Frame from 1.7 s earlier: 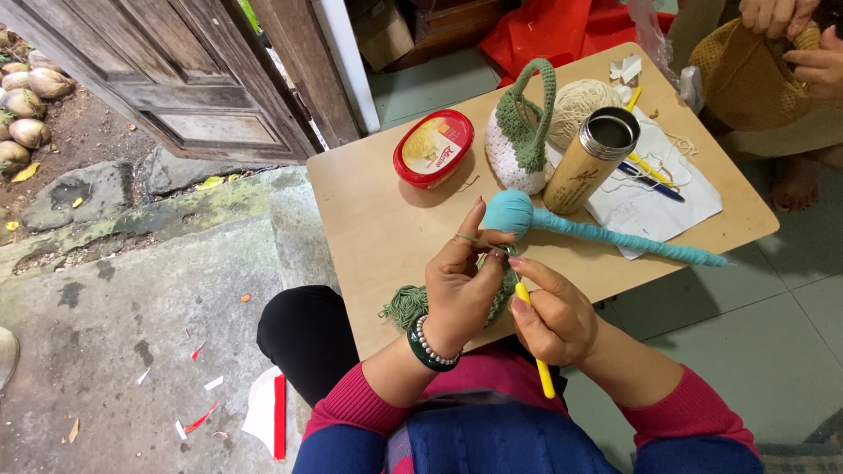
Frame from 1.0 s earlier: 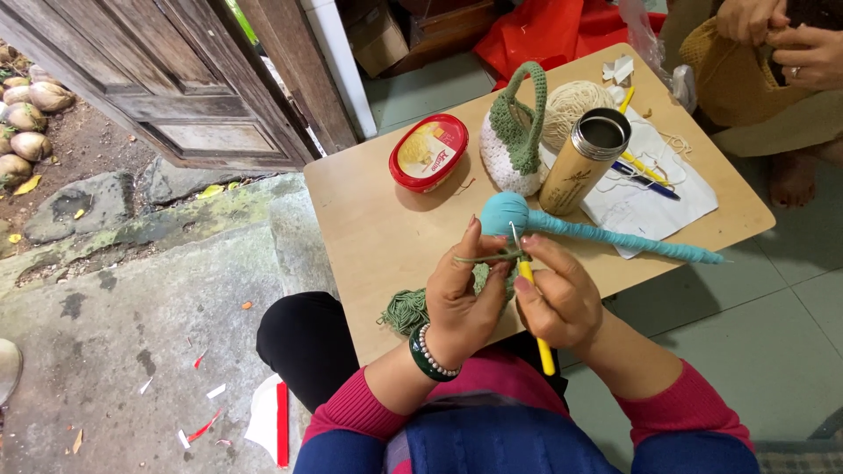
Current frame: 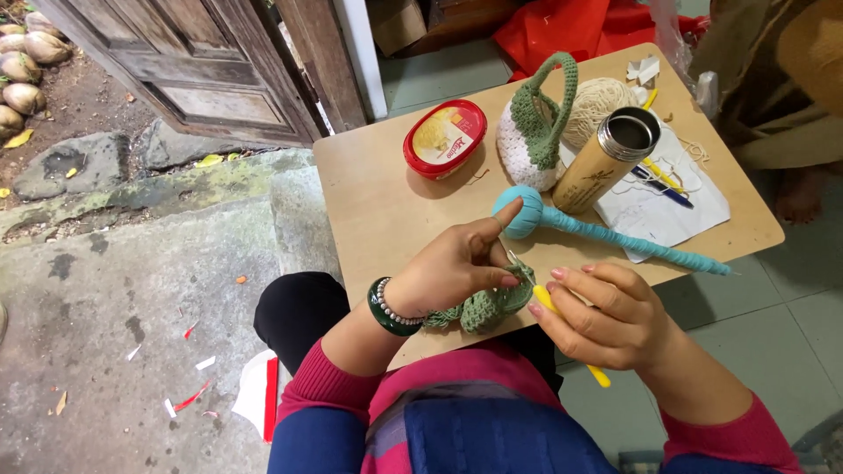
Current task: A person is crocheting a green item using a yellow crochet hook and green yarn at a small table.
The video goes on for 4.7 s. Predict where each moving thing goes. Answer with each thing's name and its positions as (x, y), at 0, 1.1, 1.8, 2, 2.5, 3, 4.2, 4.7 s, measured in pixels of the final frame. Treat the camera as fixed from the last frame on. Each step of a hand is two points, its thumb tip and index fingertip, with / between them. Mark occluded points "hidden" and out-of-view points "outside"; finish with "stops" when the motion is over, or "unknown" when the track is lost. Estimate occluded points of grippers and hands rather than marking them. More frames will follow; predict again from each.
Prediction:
yellow crochet hook: (560, 319) (588, 243) (586, 253) (601, 275) (614, 295) (586, 243) (597, 275) (618, 300)
green crochet work in progress: (495, 302) (508, 282) (509, 286) (500, 300) (487, 322) (517, 306) (501, 301) (491, 322)
left hand: (514, 284)/(520, 204) (541, 253)/(542, 190) (525, 251)/(519, 216) (525, 268)/(517, 215) (505, 290)/(529, 250) (545, 274)/(539, 220) (516, 265)/(512, 222) (505, 289)/(525, 247)
right hand: (541, 299)/(534, 310) (583, 234)/(572, 225) (584, 253)/(579, 240) (584, 279)/(584, 269) (593, 301)/(584, 291) (587, 235)/(574, 231) (583, 278)/(582, 268) (596, 307)/(588, 295)

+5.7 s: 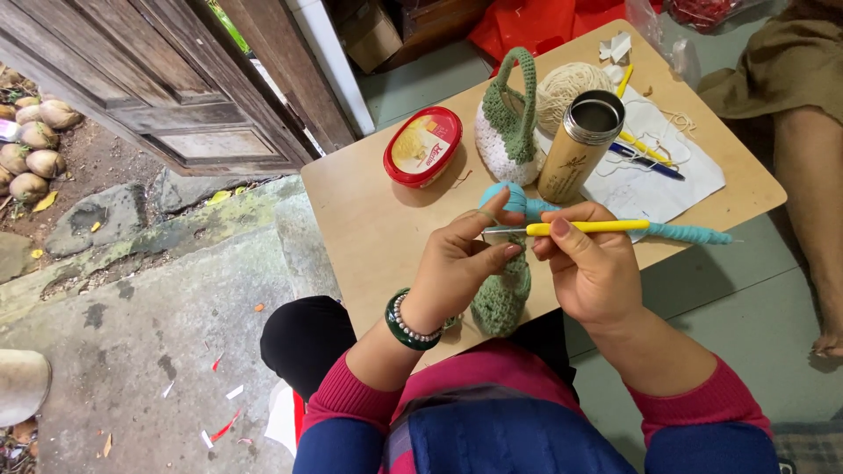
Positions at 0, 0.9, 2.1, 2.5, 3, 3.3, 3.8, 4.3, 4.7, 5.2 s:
yellow crochet hook: (569, 228) (553, 226) (577, 278) (540, 245) (567, 269) (574, 292) (553, 261) (559, 250) (582, 277) (599, 285)
green crochet work in progress: (501, 296) (490, 287) (466, 317) (471, 318) (476, 311) (468, 324) (476, 323) (488, 313) (475, 320) (473, 324)
left hand: (516, 247)/(508, 198) (505, 232)/(504, 211) (481, 280)/(479, 209) (483, 246)/(450, 219) (484, 273)/(460, 204) (476, 290)/(481, 219) (499, 268)/(490, 215) (499, 253)/(499, 242) (490, 284)/(487, 223) (480, 295)/(515, 253)
right hand: (558, 221)/(551, 217) (550, 218)/(544, 210) (562, 286)/(552, 278) (542, 242)/(528, 232) (549, 273)/(548, 265) (549, 297)/(544, 292) (545, 264)/(535, 253) (561, 250)/(552, 237) (565, 284)/(561, 274) (583, 299)/(573, 287)

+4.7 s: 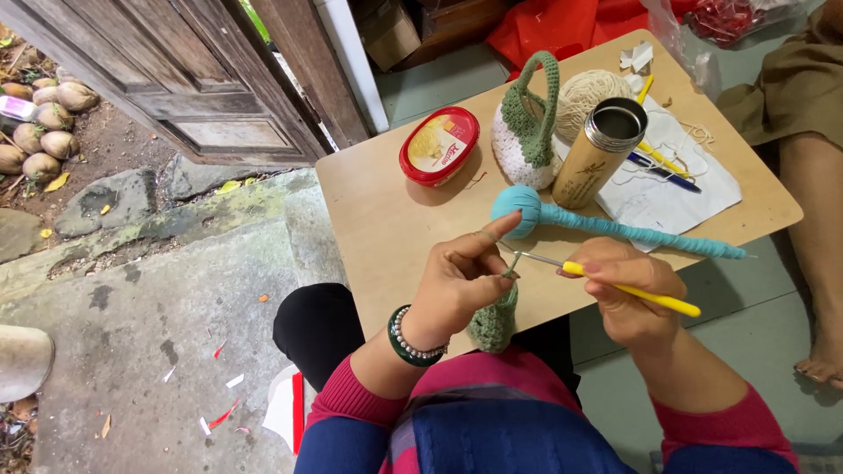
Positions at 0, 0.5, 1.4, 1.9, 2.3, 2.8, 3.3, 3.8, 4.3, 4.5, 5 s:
yellow crochet hook: (606, 280) (626, 289) (580, 245) (571, 251) (589, 234) (696, 237) (573, 221) (538, 232) (522, 251) stops
green crochet work in progress: (493, 319) (491, 323) (517, 294) (511, 299) (523, 305) (546, 269) (515, 296) (489, 288) (490, 298) stops
left hand: (510, 283)/(510, 222) (500, 294)/(537, 253) (513, 240)/(507, 194) (518, 257)/(461, 167) (547, 305)/(536, 181) (520, 271)/(502, 200) (498, 285)/(488, 197) (416, 274)/(401, 245) (364, 333)/(327, 316) stops
right hand: (588, 287)/(584, 276) (608, 302)/(599, 289) (561, 244)/(554, 232) (555, 251)/(549, 240) (568, 236)/(564, 235) (686, 223)/(689, 225) (548, 203)/(552, 200) (528, 224)/(529, 222) (514, 245)/(515, 244) stops

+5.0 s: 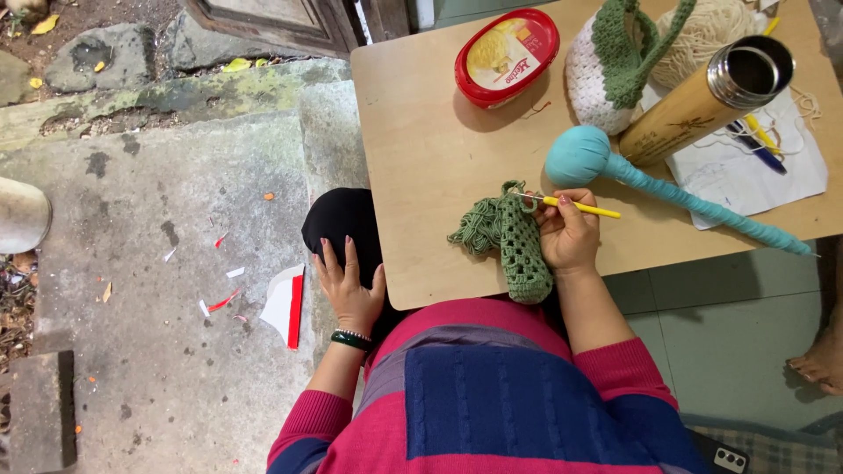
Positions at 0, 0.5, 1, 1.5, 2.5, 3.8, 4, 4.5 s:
yellow crochet hook: (570, 205) (569, 208) (574, 206) (649, 207) (695, 223) (701, 207) (707, 214) (679, 245)
green crochet work in progress: (523, 250) (523, 252) (524, 253) (548, 278) (566, 289) (530, 289) (532, 289) (540, 294)
left hand: (381, 264)/(350, 238) (382, 260)/(353, 232) (358, 254)/(339, 237) (556, 248)/(559, 238) (601, 227)/(621, 154) (561, 227)/(576, 170) (562, 225)/(575, 160) (567, 227)/(581, 163)
right hand: (563, 197)/(562, 195) (561, 198)/(560, 198) (566, 198)/(565, 197) (626, 206)/(622, 202) (666, 210)/(667, 208) (664, 209)/(658, 203) (660, 214)/(656, 212) (626, 228)/(627, 219)

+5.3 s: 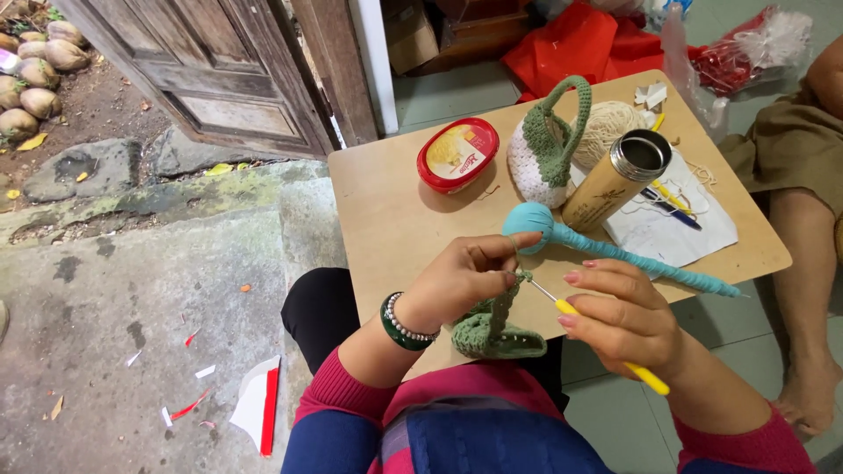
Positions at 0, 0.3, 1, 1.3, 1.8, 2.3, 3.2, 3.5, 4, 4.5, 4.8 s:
yellow crochet hook: (597, 333) (612, 305) (597, 264) (597, 259) (607, 253) (607, 258) (622, 273) (610, 271) (604, 259) (610, 278) (631, 296)
green crochet work in progress: (495, 334) (500, 339) (514, 316) (515, 316) (513, 316) (516, 316) (546, 300) (537, 302) (541, 307) (538, 302) (532, 316)
left hand: (511, 283)/(536, 264) (513, 281)/(515, 287) (541, 270)/(533, 196) (539, 258)/(547, 210) (554, 274)/(538, 206) (577, 273)/(573, 201) (556, 252)/(553, 201) (562, 253)/(548, 194) (555, 246)/(567, 237) (552, 264)/(534, 206) (539, 271)/(532, 212)
right hand: (562, 328)/(557, 326) (589, 303)/(579, 296) (599, 255)/(586, 251) (599, 251)/(587, 246) (608, 246)/(598, 239) (604, 250)/(595, 245) (609, 263)/(605, 253) (607, 268)/(601, 259) (599, 251)/(593, 244) (608, 277)/(604, 265) (617, 297)/(612, 287)

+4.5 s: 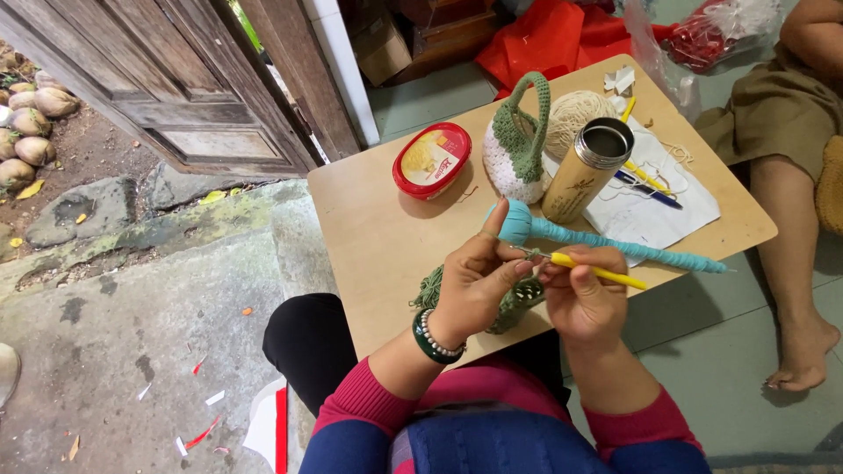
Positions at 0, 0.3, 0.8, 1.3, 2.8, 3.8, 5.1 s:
yellow crochet hook: (586, 269) (603, 286) (614, 279) (583, 260) (611, 281) (635, 254) (592, 326)
green crochet work in progress: (515, 300) (509, 315) (490, 340) (510, 334) (499, 350) (530, 328) (520, 333)
left hand: (526, 262)/(502, 205) (513, 270)/(499, 212) (520, 275)/(536, 257) (538, 267)/(533, 212) (550, 285)/(556, 272) (541, 284)/(544, 253) (540, 293)/(555, 241)
right hand: (584, 268)/(579, 256) (591, 288)/(585, 279) (599, 278)/(591, 269) (579, 252)/(570, 249) (597, 281)/(581, 278) (622, 250)/(620, 247) (560, 312)/(555, 324)

